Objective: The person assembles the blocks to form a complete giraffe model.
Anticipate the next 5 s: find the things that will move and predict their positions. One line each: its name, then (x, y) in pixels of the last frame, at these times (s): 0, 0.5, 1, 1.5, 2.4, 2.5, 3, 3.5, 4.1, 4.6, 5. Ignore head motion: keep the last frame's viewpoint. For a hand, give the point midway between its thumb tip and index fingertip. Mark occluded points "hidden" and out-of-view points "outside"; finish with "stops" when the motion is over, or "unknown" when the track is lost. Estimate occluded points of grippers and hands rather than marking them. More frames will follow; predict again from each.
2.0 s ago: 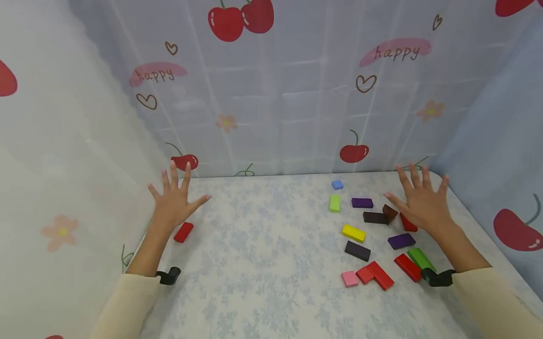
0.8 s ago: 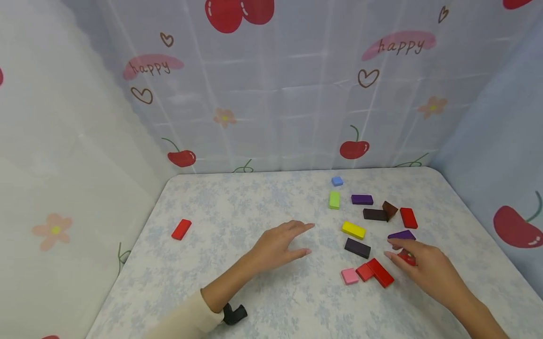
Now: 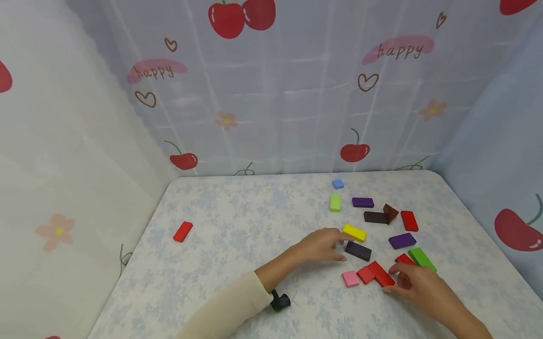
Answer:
black rectangular block: (358, 250) (358, 251) (334, 245) (288, 239) (252, 238) stops
red rectangular block: (382, 275) (380, 272) (375, 266) (328, 265) (283, 263) (282, 263) (276, 261) (259, 254) (251, 248) stops
left hand: (352, 252) (355, 250) (332, 245) (287, 240) (251, 240) stops
right hand: (388, 286) (388, 284) (384, 276) (337, 275) (292, 268) (291, 267) (284, 264) (266, 257) (258, 251) (258, 250) (262, 242)

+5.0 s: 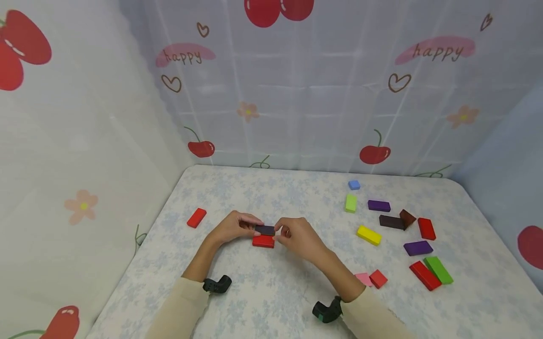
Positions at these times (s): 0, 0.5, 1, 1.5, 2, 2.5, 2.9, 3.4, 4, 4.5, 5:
yellow rectangular block: (369, 234) (369, 234) (369, 234) (367, 237) (368, 235) (358, 232) (342, 238) (317, 238) (298, 234) (289, 233) (285, 232)
right hand: (277, 236) (315, 226) (361, 226) (373, 240) (373, 241) (362, 236) (345, 240) (322, 241) (301, 236) (292, 235) (289, 235)

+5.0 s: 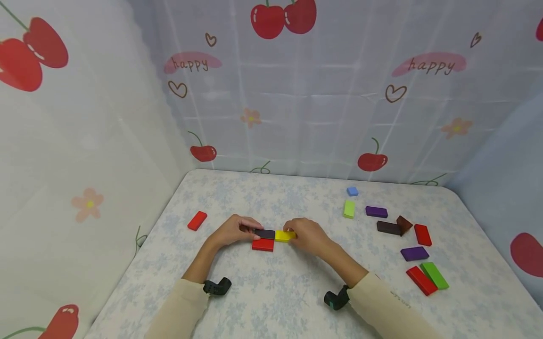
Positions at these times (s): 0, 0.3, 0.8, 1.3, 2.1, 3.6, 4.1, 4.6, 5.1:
red rectangular block: (422, 281) (422, 281) (422, 281) (422, 281) (422, 281) (419, 276) (394, 262) (351, 260) (319, 265)
right hand: (288, 238) (287, 238) (300, 235) (342, 248) (401, 259) (418, 279) (393, 266) (351, 262) (318, 265)

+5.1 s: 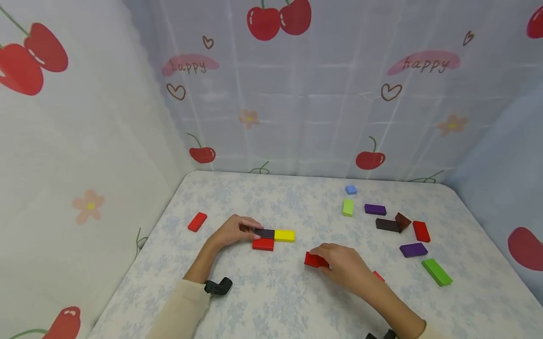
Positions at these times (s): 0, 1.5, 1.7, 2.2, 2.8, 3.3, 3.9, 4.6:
red rectangular block: (317, 261) (292, 252) (289, 248) (284, 245) stops
right hand: (317, 263) (297, 255) (293, 252) (293, 249) (293, 249) (295, 243) (295, 246) (300, 235)

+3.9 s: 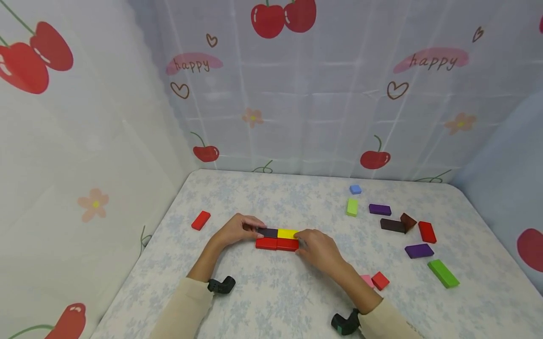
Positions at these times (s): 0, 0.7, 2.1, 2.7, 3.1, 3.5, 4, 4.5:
light green rectangular block: (352, 207) (352, 207) (352, 207) (352, 207) (352, 208) (351, 208) (344, 214) (326, 225)
right hand: (298, 246) (303, 235) (362, 218) (359, 211) (357, 211) (356, 211) (349, 217) (331, 231)

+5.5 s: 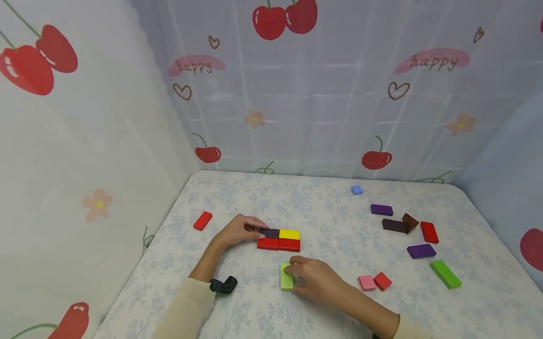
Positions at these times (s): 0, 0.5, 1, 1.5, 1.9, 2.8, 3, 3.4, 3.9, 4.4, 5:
light green rectangular block: (287, 276) (284, 275) (269, 264) (262, 258) stops
right hand: (291, 282) (287, 282) (272, 271) (265, 266) (264, 265) (264, 263) (266, 263) (296, 261) (354, 260) (409, 263) (441, 281)

